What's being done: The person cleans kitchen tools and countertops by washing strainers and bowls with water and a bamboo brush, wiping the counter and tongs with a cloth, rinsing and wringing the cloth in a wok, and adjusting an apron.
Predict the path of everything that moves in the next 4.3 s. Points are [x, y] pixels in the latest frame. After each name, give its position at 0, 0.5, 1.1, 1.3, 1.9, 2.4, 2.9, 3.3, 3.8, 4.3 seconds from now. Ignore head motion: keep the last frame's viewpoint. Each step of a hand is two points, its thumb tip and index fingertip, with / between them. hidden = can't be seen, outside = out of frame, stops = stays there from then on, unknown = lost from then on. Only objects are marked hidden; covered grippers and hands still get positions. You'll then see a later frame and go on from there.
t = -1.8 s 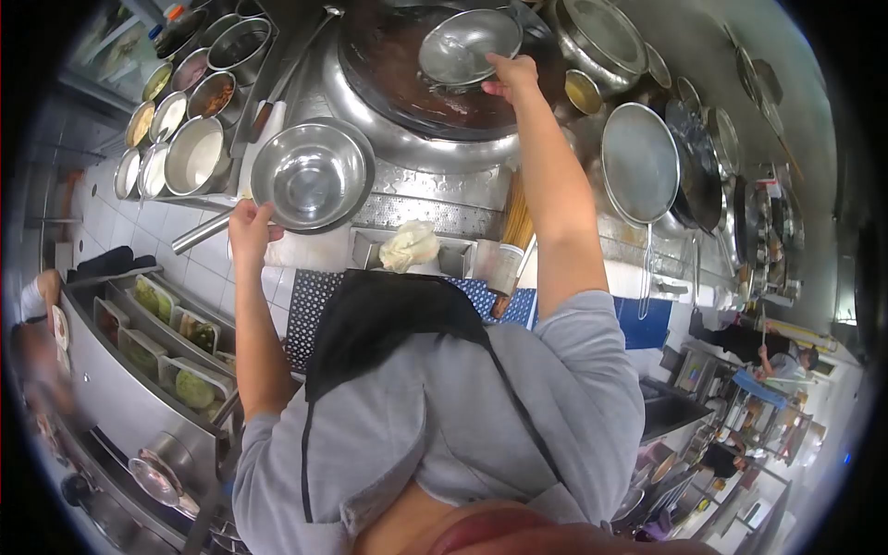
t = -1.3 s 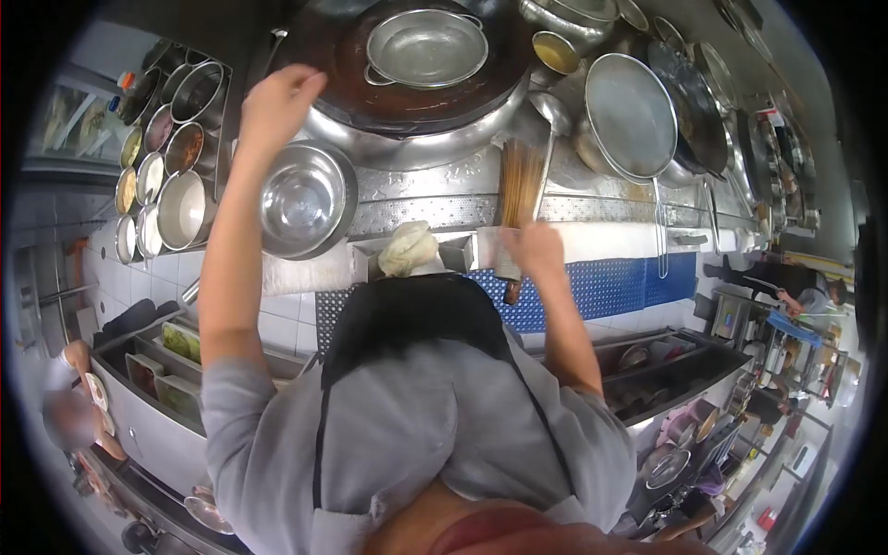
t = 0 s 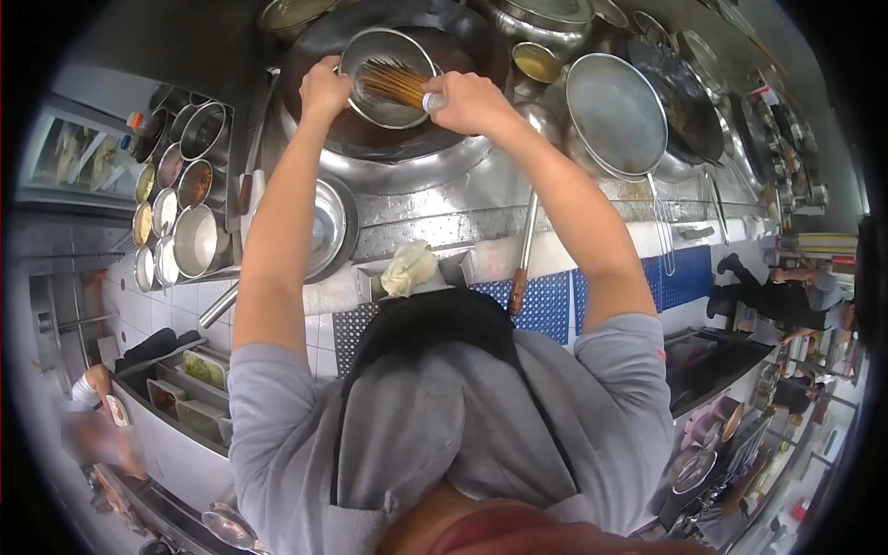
two-handled steel mesh colander: [388, 76] [384, 76] [393, 67] [382, 74] [380, 90] [366, 77] [381, 88] [379, 74] [392, 79] [389, 70]
bamboo wok brush: [407, 90] [430, 103] [436, 103] [417, 117] [408, 85] [403, 102] [390, 88] [396, 95] [431, 97] [423, 107]
left hand: [342, 76]/[341, 61] [326, 77]/[328, 55] [352, 82]/[336, 76] [328, 83]/[315, 69] [332, 85]/[328, 79] [316, 69]/[313, 64] [329, 90]/[328, 87] [332, 71]/[321, 69] [346, 67]/[350, 32] [342, 60]/[336, 52]
right hand: [445, 112]/[436, 97] [471, 111]/[450, 95] [461, 116]/[452, 97] [452, 130]/[436, 108] [445, 108]/[445, 95] [446, 102]/[440, 94] [431, 97]/[421, 92] [424, 106]/[422, 87] [485, 101]/[469, 88] [458, 109]/[453, 97]

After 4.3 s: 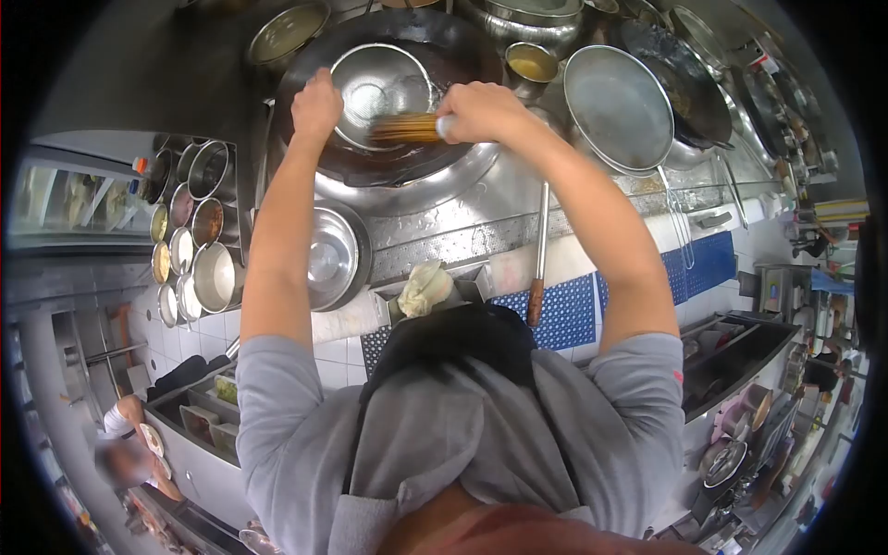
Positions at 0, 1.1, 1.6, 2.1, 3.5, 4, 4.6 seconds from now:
two-handled steel mesh colander: [377, 96] [296, 144] [206, 169] [280, 131] [386, 101] [293, 49] [341, 43]
stainless steel bowl: [329, 258] [329, 258] [362, 250] outside [427, 46] [438, 12] [420, 39]
bamboo wok brush: [418, 129] [517, 235] stops
left hand: [332, 89]/[325, 81] [194, 143]/[189, 146] [178, 215]/[178, 225] [226, 172]/[220, 196] [346, 96]/[349, 101] [269, 74]/[258, 87] [303, 88]/[288, 101]
right hand: [452, 127]/[446, 116] [354, 254]/[375, 252] [419, 209]/[426, 215] outside [480, 24]/[479, 31] [487, 15]/[485, 7] [471, 33]/[477, 30]

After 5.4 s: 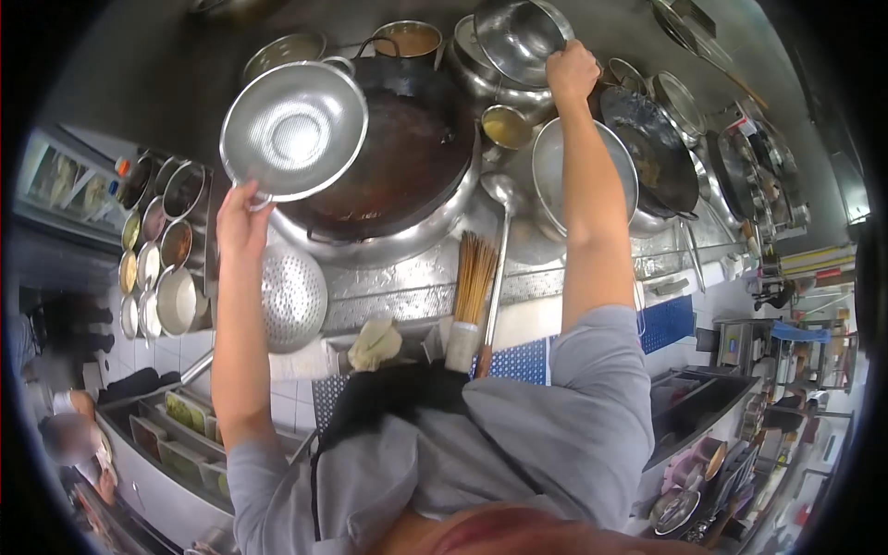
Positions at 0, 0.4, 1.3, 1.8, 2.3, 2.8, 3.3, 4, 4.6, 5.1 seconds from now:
two-handled steel mesh colander: [294, 132] [287, 163] [360, 147] [240, 100] [265, 117] [218, 153] [164, 219] [184, 256] [185, 233] [340, 309]
stainless steel bowl: [523, 39] [527, 30] [387, 85] [422, 91] [414, 105] [441, 96] [418, 125] [398, 174] [321, 182] [385, 313]
left hand: [249, 185]/[250, 178] [240, 209]/[244, 209] [319, 153]/[322, 157] [215, 122]/[205, 149] [242, 138]/[224, 158] [212, 189]/[198, 208] [156, 256]/[153, 278] [166, 308]/[172, 305] [161, 283]/[167, 281] [257, 286]/[257, 281]
right hand: [559, 53]/[565, 51] [542, 50]/[550, 52] [444, 72]/[446, 68] [482, 100]/[480, 96] [469, 114]/[469, 109] [490, 123]/[489, 118] [477, 131]/[478, 133] [456, 185]/[454, 188] [382, 210]/[382, 210] [416, 332]/[414, 321]

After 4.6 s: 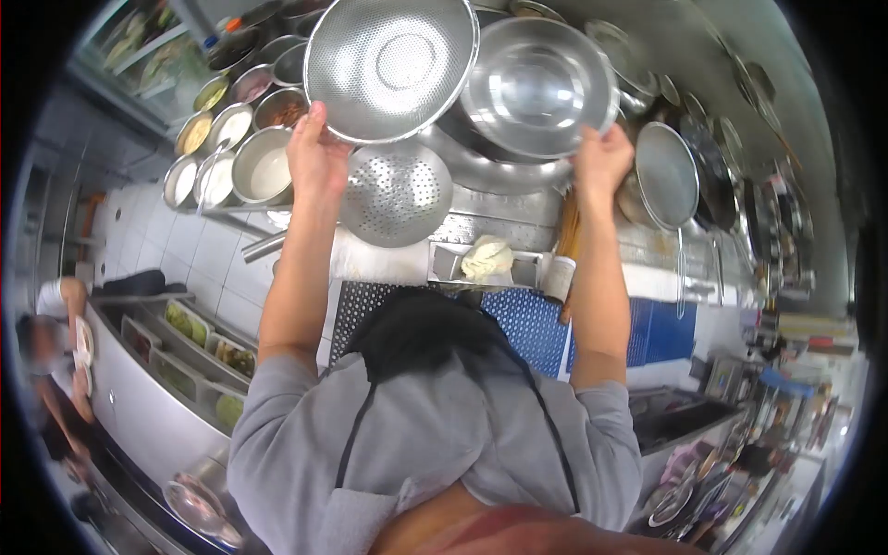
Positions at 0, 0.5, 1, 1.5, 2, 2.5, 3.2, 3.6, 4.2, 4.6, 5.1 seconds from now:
two-handled steel mesh colander: [391, 64] [514, 185] [638, 322] [659, 388] [678, 422] [732, 455] [686, 500] [675, 492] [694, 494] stops
stainless steel bowl: [538, 87] [571, 206] hidden hidden hidden hidden hidden hidden hidden hidden hidden
metal tongs: hidden hidden [621, 490] [621, 490] [621, 490] [621, 490] [621, 490] [621, 490] [621, 490] [626, 489] [628, 465]
left hand: [316, 105]/[323, 108] [470, 139]/[464, 136] [639, 288]/[644, 279] [665, 358]/[667, 354] [694, 401]/[696, 400] [739, 440]/[739, 439] [705, 485]/[704, 485] [694, 479]/[693, 480] [691, 484]/[692, 487] [630, 496]/[632, 493] [633, 479]/[637, 468]
right hand: [587, 128]/[585, 128] [591, 228]/[588, 220] [659, 377]/[646, 371] [669, 438]/[661, 428] [653, 471]/[648, 464] [654, 469]/[650, 470] [655, 467]/[651, 473] [656, 467]/[653, 474] [655, 473]/[650, 478] [608, 507]/[608, 512] [592, 515]/[587, 516]

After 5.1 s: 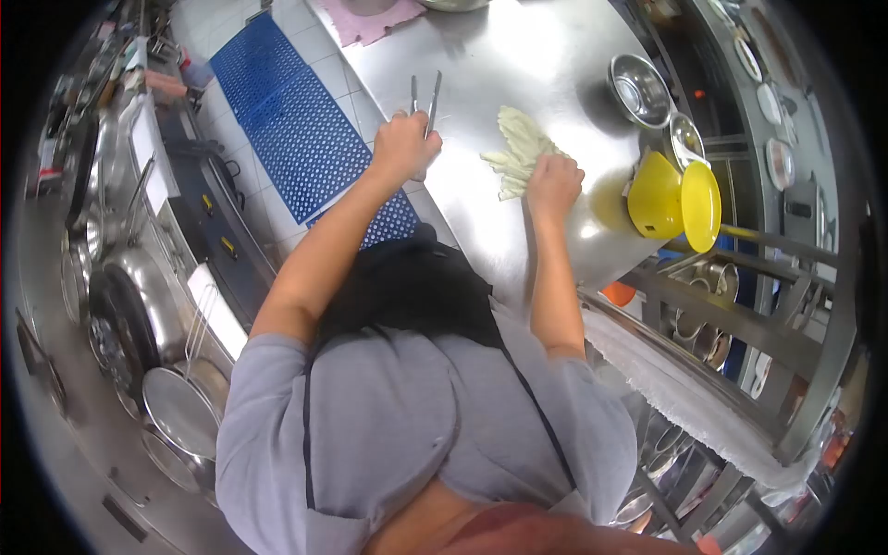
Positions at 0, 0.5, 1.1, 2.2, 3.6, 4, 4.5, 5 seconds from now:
metal tongs: [423, 122] [303, 223] [272, 393] [289, 433] [287, 385] [300, 363] [297, 336] [302, 164]
pale green cloth: [523, 151] [509, 145] [296, 410] [334, 414] [345, 425] [320, 420] [328, 389] [322, 304]
left hand: [441, 133]/[418, 130] [271, 259]/[285, 245] [296, 439]/[279, 420] [263, 468]/[264, 461] [333, 444]/[324, 423] [306, 440]/[296, 430] [325, 402]/[311, 391] [293, 307]/[293, 295]
right hand: [541, 159]/[546, 162] [505, 146]/[523, 140] [318, 432]/[302, 425] [338, 436]/[325, 425] [287, 429]/[295, 424] [283, 407]/[291, 401] [290, 366]/[304, 364] [282, 158]/[284, 170]

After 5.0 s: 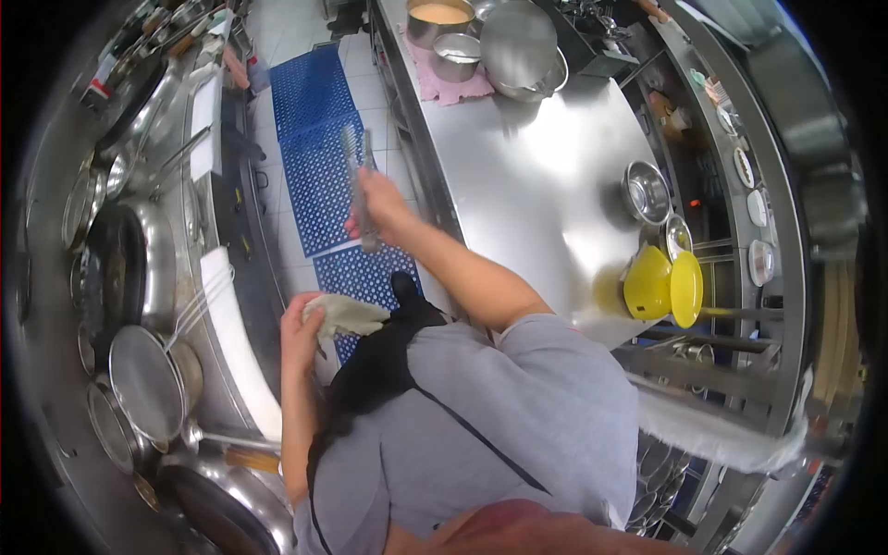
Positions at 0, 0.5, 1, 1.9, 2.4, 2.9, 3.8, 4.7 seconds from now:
metal tongs: [362, 187] [495, 34] hidden hidden hidden hidden hidden hidden
pale green cloth: [344, 318] [302, 249] [272, 282] [303, 542] outside outside [214, 520] [234, 540]
long steel ladle with wooden grip: [236, 441] [236, 441] [236, 441] [236, 447] [231, 458] [120, 432] [180, 511] [245, 437]
left hand: [322, 308]/[323, 298] [298, 256]/[290, 239] [265, 271]/[258, 267] [298, 541]/[282, 543] outside outside [204, 522]/[195, 519] [221, 541]/[220, 538]
right hand: [362, 170]/[355, 182] [486, 21]/[494, 16] [481, 9]/[490, 7] [316, 460]/[296, 446] [311, 473]/[302, 470] [140, 465]/[138, 461] [186, 552]/[190, 551] [288, 450]/[266, 441]

